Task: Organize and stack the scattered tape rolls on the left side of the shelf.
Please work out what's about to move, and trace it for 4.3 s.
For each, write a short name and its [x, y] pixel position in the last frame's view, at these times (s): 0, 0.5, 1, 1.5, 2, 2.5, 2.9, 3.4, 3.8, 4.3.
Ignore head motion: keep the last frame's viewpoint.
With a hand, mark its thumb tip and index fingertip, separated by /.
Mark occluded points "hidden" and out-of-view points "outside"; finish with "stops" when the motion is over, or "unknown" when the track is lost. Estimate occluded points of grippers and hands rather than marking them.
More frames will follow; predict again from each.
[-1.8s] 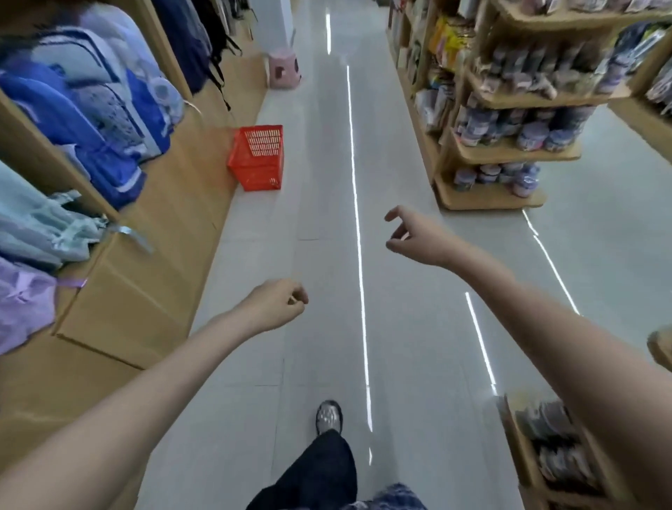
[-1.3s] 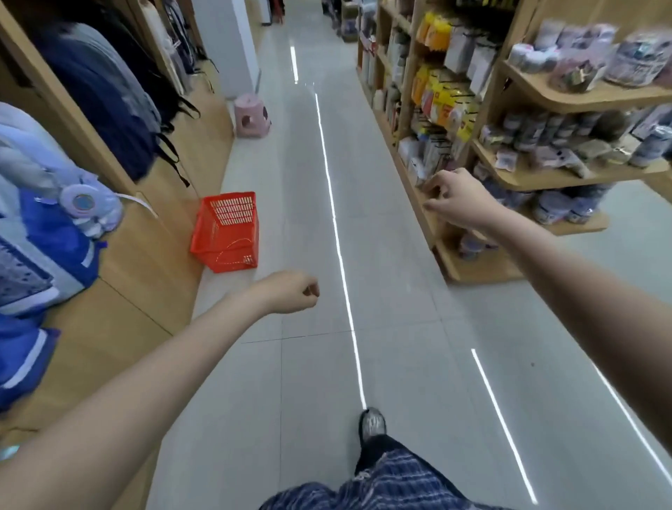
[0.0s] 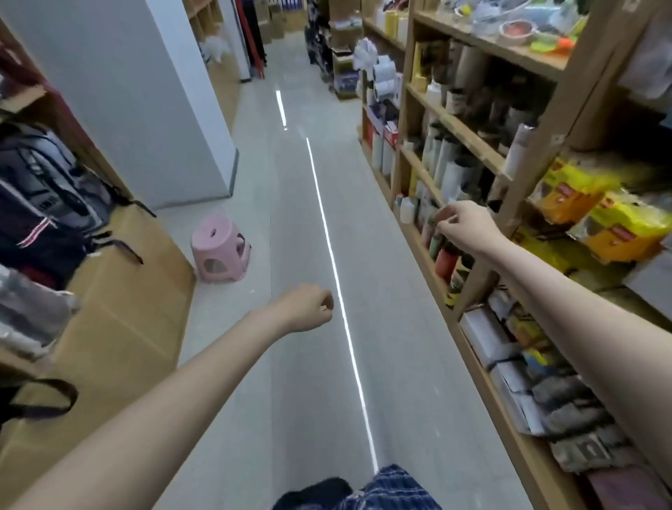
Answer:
yellow and pale green glue sticks: hidden hidden [449, 1] [449, 1] [449, 1] [449, 1] [453, 1] [462, 3] outside outside
stack of white tape rolls: hidden hidden outside outside outside [468, 7] [472, 20] stops
left hand: [327, 305]/[331, 303] [329, 107]/[333, 108] [374, 37]/[378, 39] [412, 2]/outside [448, 1]/outside [437, 11]/[439, 6] [441, 11]/[446, 2] [453, 4]/outside [453, 6]/outside outside
right hand: [439, 220]/[434, 220] [416, 78]/[417, 75] outside outside outside [455, 3]/outside outside outside outside outside

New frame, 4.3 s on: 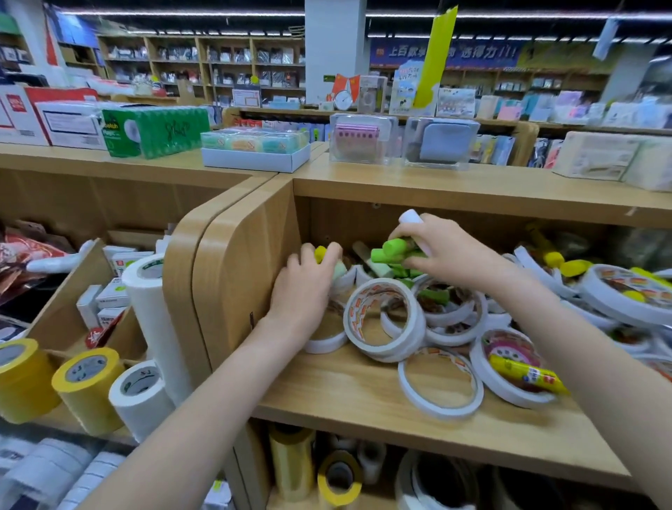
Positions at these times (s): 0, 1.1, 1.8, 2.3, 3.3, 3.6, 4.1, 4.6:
yellow and pale green glue sticks: [329, 261] outside outside outside outside stops
bunch of green and pink glue sticks: [399, 244] outside outside outside outside outside outside hidden
left hand: [317, 278]/[330, 249] outside outside outside outside outside outside outside
right hand: [398, 259]/[383, 242] outside outside outside outside outside outside outside

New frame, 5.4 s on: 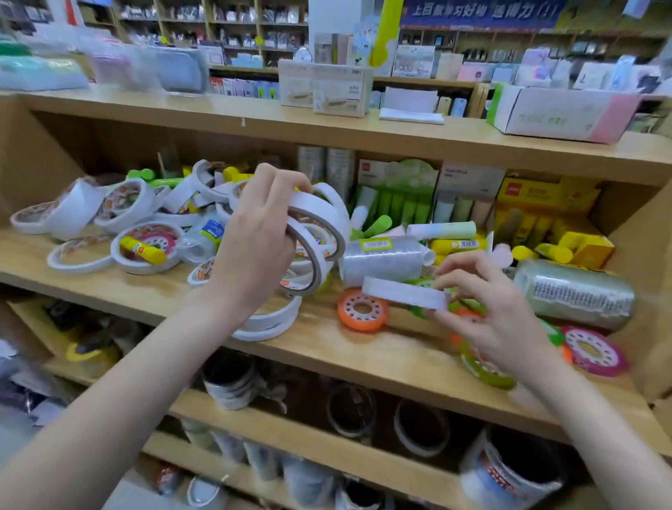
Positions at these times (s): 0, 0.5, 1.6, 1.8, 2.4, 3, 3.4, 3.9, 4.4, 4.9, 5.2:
bunch of white tape rolls: [310, 238] [157, 232] [197, 274] [184, 259] [81, 166] [21, 154] [57, 167] stops
white tape rolls with orange cores: [404, 293] [293, 234] [275, 272] [279, 275] [233, 172] [73, 118] [90, 145] [26, 181] [49, 155] [59, 139] [69, 144]
stack of white tape rolls: [74, 208] [74, 208] [74, 208] [74, 208] [74, 208] [74, 208] [74, 208] [74, 208] [74, 208] [74, 208] [53, 202]
left hand: [275, 221]/[302, 190] [136, 215]/[146, 193] [203, 303]/[217, 266] [190, 286]/[198, 252] [83, 170]/[90, 145] [24, 167]/[30, 142] [35, 185]/[27, 151] outside [30, 204]/[40, 188] [28, 209]/[31, 189] [27, 221]/[41, 197]
right hand: [429, 309]/[428, 294] [273, 275]/[292, 262] [255, 338]/[272, 283] [275, 324]/[292, 313] [225, 197]/[234, 195] [75, 140]/[59, 135] [79, 164]/[88, 162] [9, 211]/[22, 193] [43, 171]/[50, 164] [64, 159]/[65, 156] [52, 152]/[54, 151]

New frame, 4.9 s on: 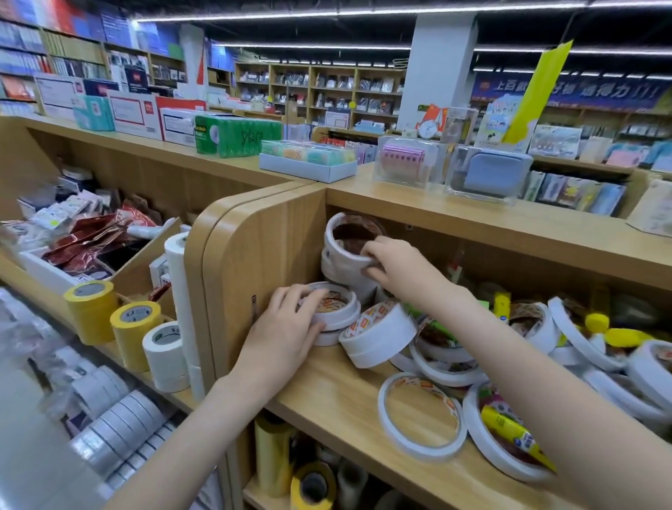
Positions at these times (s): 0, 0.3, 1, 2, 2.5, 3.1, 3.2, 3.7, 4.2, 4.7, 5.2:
stack of white tape rolls: [378, 333] [377, 333] [332, 299] [327, 312] stops
thin white tape roll: [421, 415] [421, 415] [421, 415] [391, 403] [352, 380] stops
pair of white tape rolls: [446, 349] [446, 349] [446, 349] [462, 295] [394, 327] stops
bunch of green glue sticks: hidden hidden [424, 294] [424, 294] [424, 294] [420, 281] [436, 264] [525, 304] [524, 310] [541, 304] [617, 323]
pale green glue stick: hidden hidden [397, 287] [397, 287] [397, 287] [397, 287] [397, 287] hidden hidden hidden [459, 281]
green glue stick: hidden hidden hidden hidden hidden hidden [418, 297] [420, 296] [416, 296] [411, 281] [437, 269]
left hand: [318, 322]/[320, 296] [349, 355]/[358, 321] [330, 312]/[336, 269] [383, 418]/[364, 410] [347, 377]/[348, 350] [383, 302]/[387, 292] [381, 283]/[391, 271] [401, 291]/[435, 289] [397, 293]/[419, 294] [403, 286]/[409, 285] [443, 288]/[448, 268]
right hand: [363, 266]/[361, 261] [380, 268]/[370, 262] [436, 290]/[429, 277] [473, 308]/[459, 296] [418, 333]/[407, 303] [440, 296]/[420, 286] [446, 284]/[434, 276] [518, 326]/[513, 302] [512, 331]/[511, 306] [531, 323]/[536, 299] [591, 344]/[618, 319]

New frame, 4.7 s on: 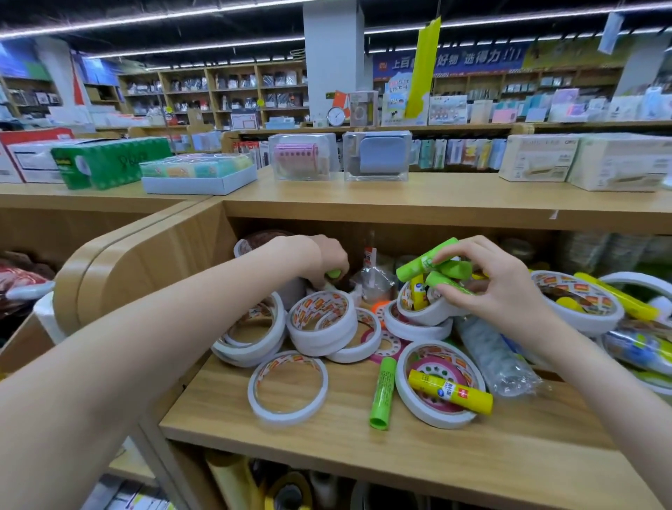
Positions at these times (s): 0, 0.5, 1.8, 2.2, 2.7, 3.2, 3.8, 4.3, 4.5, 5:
bunch of green glue sticks: [436, 268] [491, 271] outside outside hidden hidden hidden hidden hidden hidden
pale green glue stick: hidden [369, 263] outside outside outside outside outside stops
green glue stick: [334, 272] [346, 257] outside outside outside outside outside outside outside outside
left hand: [327, 280]/[334, 276] [357, 273]/[359, 253] outside outside outside outside outside outside outside outside
right hand: [434, 286]/[433, 264] [480, 293]/[491, 267] outside outside outside outside outside outside outside outside

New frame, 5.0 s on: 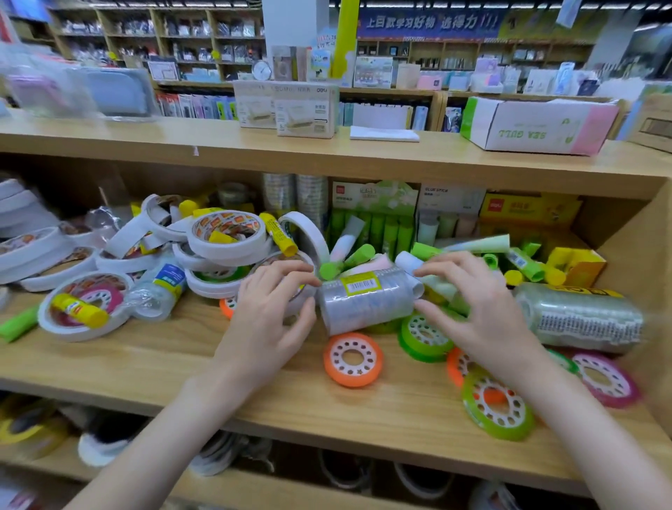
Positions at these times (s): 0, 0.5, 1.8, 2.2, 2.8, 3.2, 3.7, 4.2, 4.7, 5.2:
pair of green glue sticks: [475, 319] [475, 319] [470, 323] [493, 316] [499, 270] [461, 257] [471, 276] hidden hidden hidden
left hand: [313, 295]/[318, 286] [322, 331]/[330, 314] [449, 397]/[425, 375] [456, 383]/[437, 355] [471, 368]/[464, 332] [461, 355]/[457, 317] [457, 362]/[455, 342] [288, 332]/[306, 317] [96, 322]/[113, 288] [16, 336]/[41, 306]
right hand: [412, 302]/[413, 276] [448, 323]/[441, 286] [476, 340]/[490, 325] [493, 322]/[479, 273] [479, 287]/[508, 272] [458, 265]/[460, 256] [538, 299]/[523, 290] [386, 301]/[375, 280] [165, 312]/[167, 278] [85, 319]/[84, 296]

